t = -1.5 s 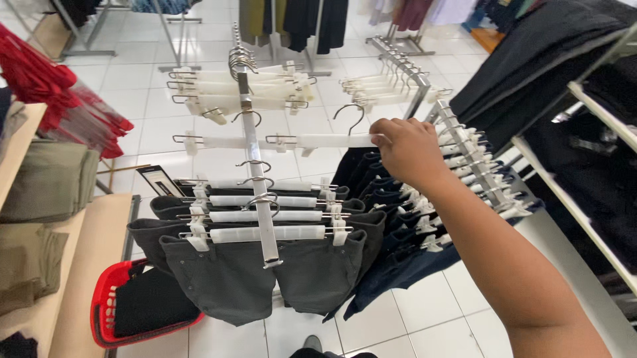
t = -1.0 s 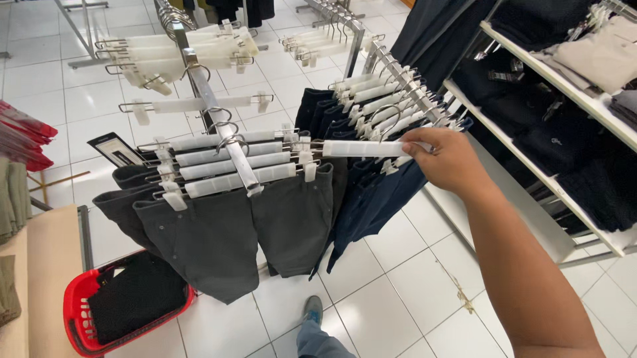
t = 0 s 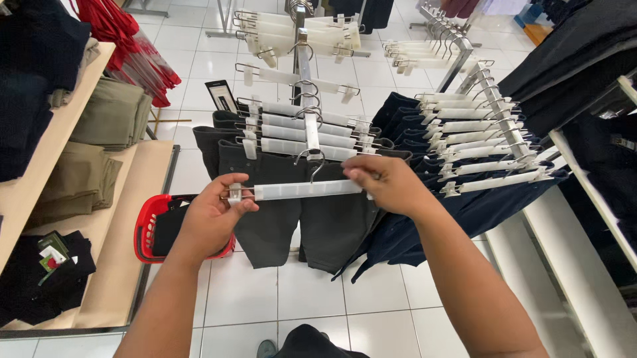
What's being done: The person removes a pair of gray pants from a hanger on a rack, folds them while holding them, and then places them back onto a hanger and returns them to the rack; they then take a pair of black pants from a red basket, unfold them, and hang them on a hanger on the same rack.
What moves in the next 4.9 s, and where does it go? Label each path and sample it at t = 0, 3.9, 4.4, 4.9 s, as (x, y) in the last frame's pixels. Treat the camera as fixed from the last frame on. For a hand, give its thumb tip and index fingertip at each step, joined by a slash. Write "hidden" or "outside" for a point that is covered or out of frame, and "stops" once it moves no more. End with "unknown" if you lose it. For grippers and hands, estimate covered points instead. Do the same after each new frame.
black pants: (169, 229) (208, 245) (203, 232) (195, 232)
left hand: (249, 209)/(244, 183) (170, 233)/(159, 238) (168, 219)/(173, 216) (141, 232)/(152, 222)

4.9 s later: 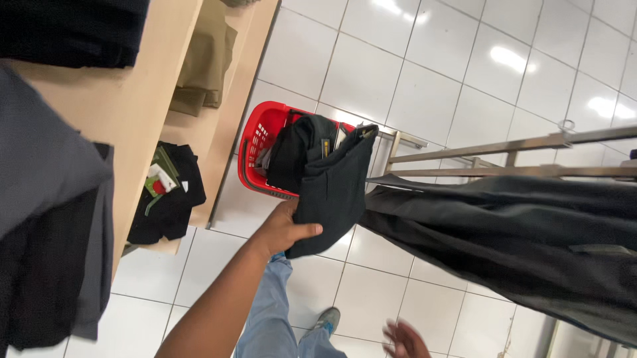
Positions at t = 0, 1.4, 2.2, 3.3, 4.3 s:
black pants: (333, 194) outside outside outside outside
left hand: (322, 235)/(326, 210) outside outside outside outside
right hand: (399, 348)/(401, 329) outside outside outside outside

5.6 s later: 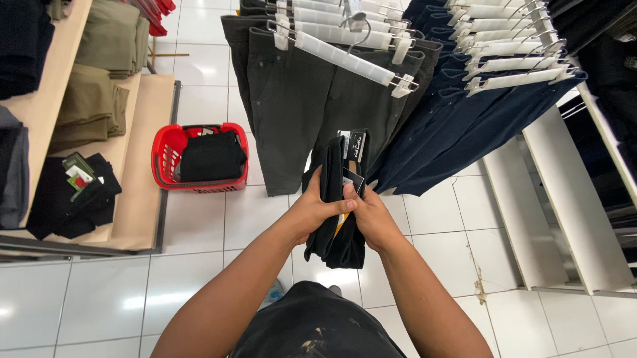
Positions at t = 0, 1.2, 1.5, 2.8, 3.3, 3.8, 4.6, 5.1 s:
black pants: (338, 199) (313, 187) (304, 176) (400, 210) (409, 187) (354, 179) (328, 166) (353, 176)
left hand: (364, 205)/(326, 168) (276, 192)/(281, 173) (335, 247)/(339, 219) (260, 162)/(249, 155) (256, 148)/(248, 142) (194, 106)/(175, 109) (303, 145)/(310, 123) (370, 140)/(352, 142)
right hand: (346, 179)/(333, 192) (374, 156)/(366, 163) (366, 155)/(356, 166) (534, 161)/(544, 160) (570, 132)/(577, 135) (529, 117)/(548, 117) (406, 112)/(429, 115) (414, 139)/(429, 134)

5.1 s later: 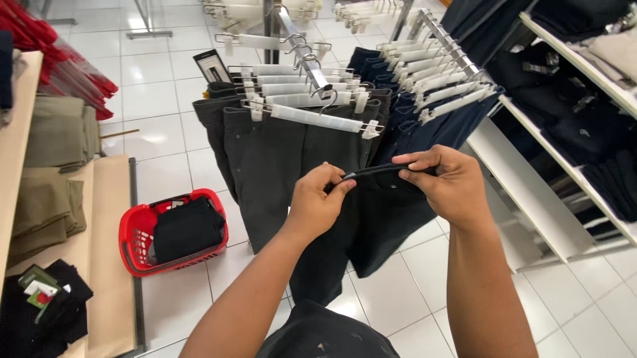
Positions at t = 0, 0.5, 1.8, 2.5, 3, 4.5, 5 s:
white clip hanger: (317, 119) (317, 119) (318, 133) (321, 137) (322, 136) (326, 125) (318, 136)
black pants: (353, 224) (345, 237) (364, 197) (379, 183) (370, 193) (324, 201) (304, 202)
left hand: (358, 187)/(343, 192) (362, 199)/(344, 201) (367, 164)/(353, 170) (389, 143)/(367, 155) (379, 146)/(358, 158) (302, 212)/(297, 193) (279, 200)/(270, 198)
right hand: (399, 180)/(411, 173) (394, 195)/(420, 187) (374, 136)/(373, 132) (377, 144)/(373, 135) (374, 157)/(370, 140) (375, 150)/(377, 135) (366, 153)/(369, 140)

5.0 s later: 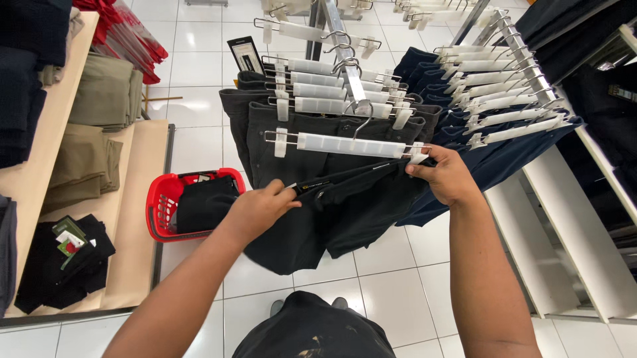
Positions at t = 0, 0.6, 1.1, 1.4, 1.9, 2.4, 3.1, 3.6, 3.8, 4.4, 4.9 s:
black pants: (323, 214) (313, 208) (310, 202) (312, 202) (286, 199) (281, 195) (278, 197) (280, 196) (281, 199) (297, 189) (285, 184)
left hand: (297, 208)/(288, 203) (261, 185)/(259, 179) (264, 171)/(272, 131) (264, 172)/(273, 134) (266, 171)/(274, 131) (263, 167)/(264, 154) (270, 163)/(270, 161) (276, 154)/(279, 156) (276, 152)/(278, 153) (268, 140)/(267, 142) (400, 176)/(399, 164)
right hand: (402, 173)/(409, 158) (405, 170)/(409, 157) (404, 169)/(407, 156) (404, 166)/(406, 150) (306, 181)/(314, 164) (285, 150)/(286, 127) (284, 143)/(285, 132) (283, 147)/(285, 142) (284, 153)/(285, 140) (407, 161)/(414, 155) (405, 166)/(418, 157)

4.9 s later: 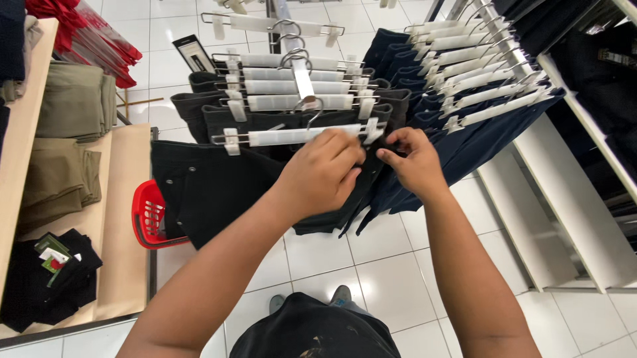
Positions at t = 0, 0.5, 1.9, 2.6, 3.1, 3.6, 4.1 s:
black pants: (254, 187) (322, 193) (331, 194) (323, 187) (293, 191) (250, 196) (245, 186)
left hand: (361, 173)/(360, 160) (390, 145)/(385, 137) (395, 137)/(386, 125) (251, 163)/(250, 156) (233, 170)/(231, 162) (229, 165)/(230, 156) (211, 170)/(202, 163)
right hand: (378, 157)/(391, 146) (376, 161)/(383, 148) (387, 144)/(388, 139) (390, 132)/(391, 122) (375, 137)/(390, 150) (244, 158)/(240, 139) (259, 205)/(262, 190)

